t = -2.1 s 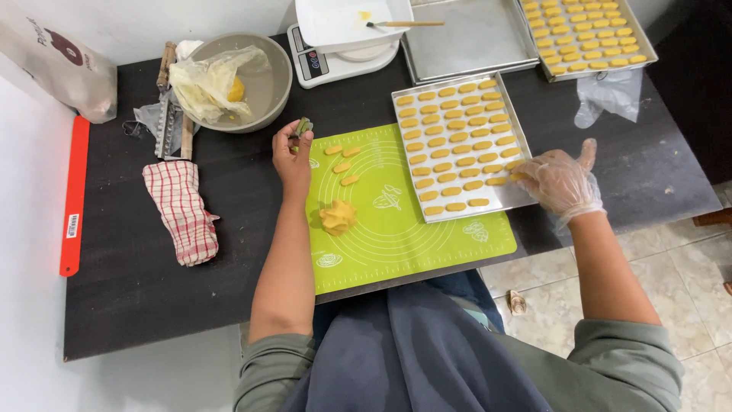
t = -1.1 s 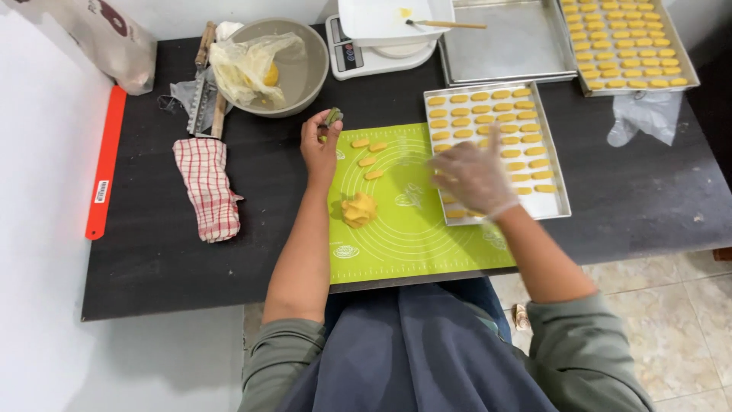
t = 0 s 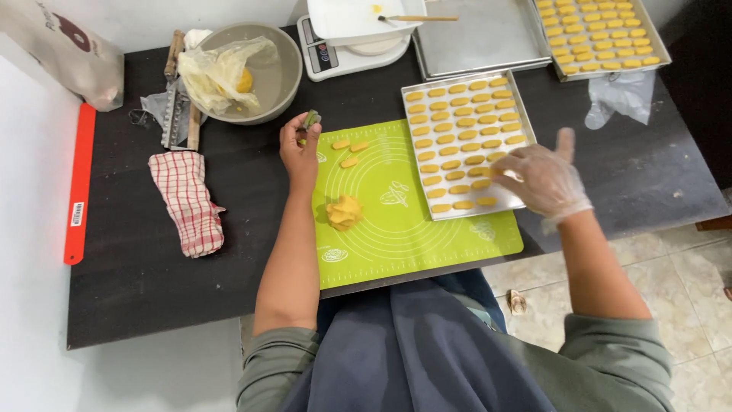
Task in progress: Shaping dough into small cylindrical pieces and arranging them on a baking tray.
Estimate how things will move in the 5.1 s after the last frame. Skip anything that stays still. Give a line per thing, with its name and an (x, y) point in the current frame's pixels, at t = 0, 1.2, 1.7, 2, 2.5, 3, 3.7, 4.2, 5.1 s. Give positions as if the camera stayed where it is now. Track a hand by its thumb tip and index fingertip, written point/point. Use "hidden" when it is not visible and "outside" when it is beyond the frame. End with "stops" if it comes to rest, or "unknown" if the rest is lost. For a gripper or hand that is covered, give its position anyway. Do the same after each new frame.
metal baking tray of dough pieces: (470, 144) (470, 144) (470, 144) (470, 144) (470, 144) (470, 144) (470, 144) (477, 143) (552, 155)
small oblong dough piece: (358, 147) (358, 147) (358, 147) (359, 145) (370, 141) (523, 168) (539, 187) (642, 210) (642, 210)
right hand: (489, 178)/(495, 171) (507, 187)/(517, 178) (389, 161)/(384, 150) (363, 149)/(358, 140) (370, 149)/(369, 142) (517, 171)/(523, 167) (534, 187)/(532, 182) (536, 151)/(535, 149) (618, 160)/(614, 160)

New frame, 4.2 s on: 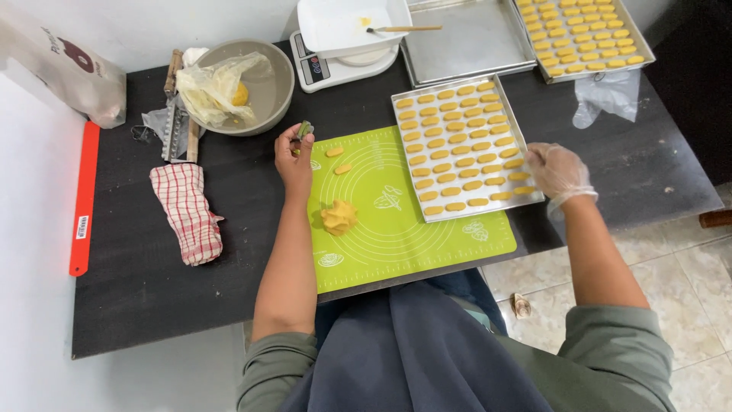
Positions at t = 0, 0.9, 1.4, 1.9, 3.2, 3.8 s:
metal baking tray of dough pieces: (465, 148) (540, 158) (566, 155) stops
yellow dough lump: (339, 217) (339, 217) (339, 217) (339, 217) (329, 216) (355, 168)
right hand: (525, 154)/(524, 152) (606, 160)/(603, 160) (640, 158)/(631, 156) (384, 176)/(368, 154) (319, 226)/(318, 213) (341, 169)/(343, 158)

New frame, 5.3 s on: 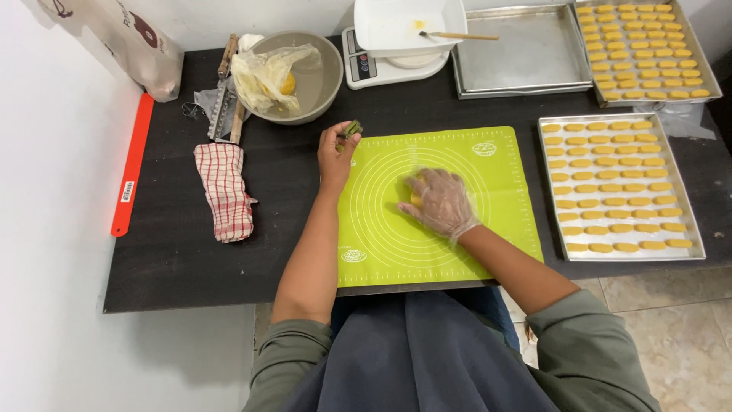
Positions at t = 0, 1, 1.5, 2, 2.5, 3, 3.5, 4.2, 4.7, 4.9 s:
yellow dough lump: (419, 192) (423, 168) (421, 191) (413, 181) (417, 165) (409, 183) (411, 158) (406, 192) (416, 166) (420, 166)
right hand: (397, 205)/(405, 182) (420, 177)/(414, 158) (411, 196)/(401, 163) (394, 188)/(413, 184) (417, 171)/(412, 157) (395, 194)/(407, 176) (395, 156)/(408, 166) (386, 218)/(373, 194) (395, 169)/(402, 162) (418, 158)/(411, 146)

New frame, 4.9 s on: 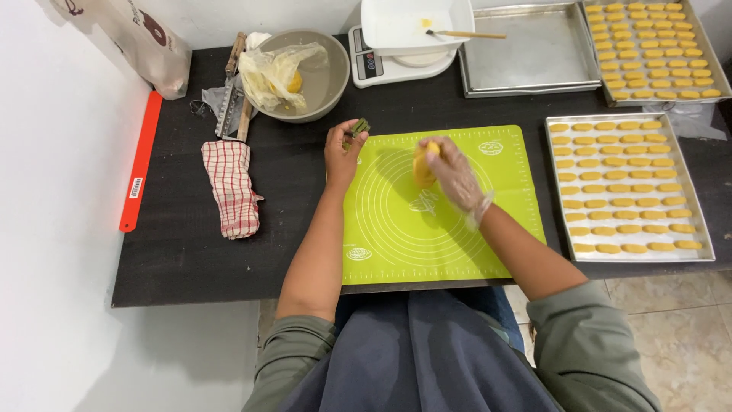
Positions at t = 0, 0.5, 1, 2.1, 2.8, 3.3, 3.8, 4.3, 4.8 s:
yellow dough lump: (426, 164) (408, 183) (398, 178) (412, 182) (432, 199) (407, 190) (411, 206) (421, 183) (424, 176)
small green dough cutter: (358, 128) (367, 144) stops
left hand: (364, 132)/(356, 122) (379, 149)/(369, 135) (377, 154)/(369, 139) stops
right hand: (424, 156)/(417, 144) (399, 189)/(401, 180) (374, 167)/(381, 168) (401, 165)/(397, 144) (430, 198)/(419, 185) (388, 180)/(382, 165) (405, 177)/(409, 154) (405, 186)/(408, 168) (396, 173)/(387, 154)

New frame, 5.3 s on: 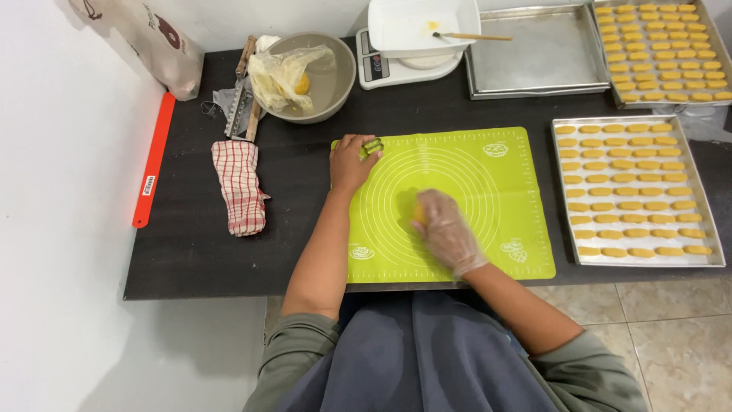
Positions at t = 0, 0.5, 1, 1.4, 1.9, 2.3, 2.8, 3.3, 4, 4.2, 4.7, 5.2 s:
yellow dough lump: (422, 214) (422, 180) (420, 203) (408, 202) (439, 225) (417, 190) (430, 229) (415, 193) (408, 220) (428, 231) (434, 192) (423, 225)
right hand: (408, 222)/(418, 194) (391, 173)/(407, 153) (418, 203)/(412, 185) (380, 195)/(380, 191) (430, 219)/(433, 215) (382, 177)/(391, 167) (418, 236)/(418, 220) (410, 204)/(407, 185) (378, 222)/(374, 208) (412, 238)/(411, 231) (414, 166)/(412, 153) (411, 229)/(397, 210)

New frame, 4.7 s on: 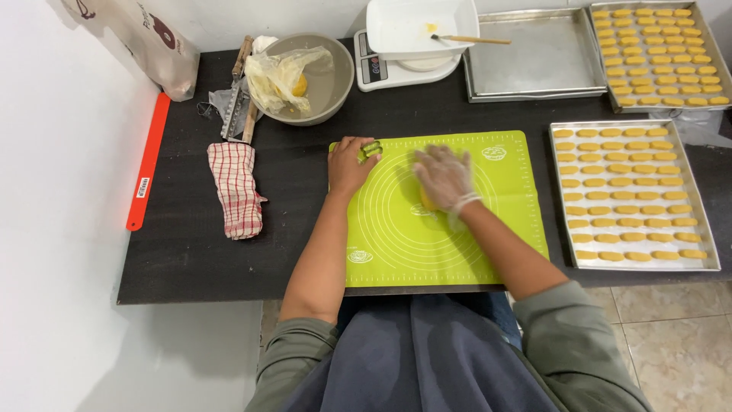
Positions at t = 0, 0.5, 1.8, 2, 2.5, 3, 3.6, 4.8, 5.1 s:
yellow dough lump: (432, 195) (421, 228) (411, 198) (419, 218) (424, 184) (410, 225) (438, 190) (404, 232) (424, 226)
right hand: (413, 168)/(411, 155) (410, 231)/(395, 213) (385, 197)/(387, 190) (406, 228)/(404, 204) (404, 162)/(416, 145) (393, 231)/(383, 205) (410, 175)/(417, 157) (369, 237)/(369, 211) (409, 233)/(418, 199)

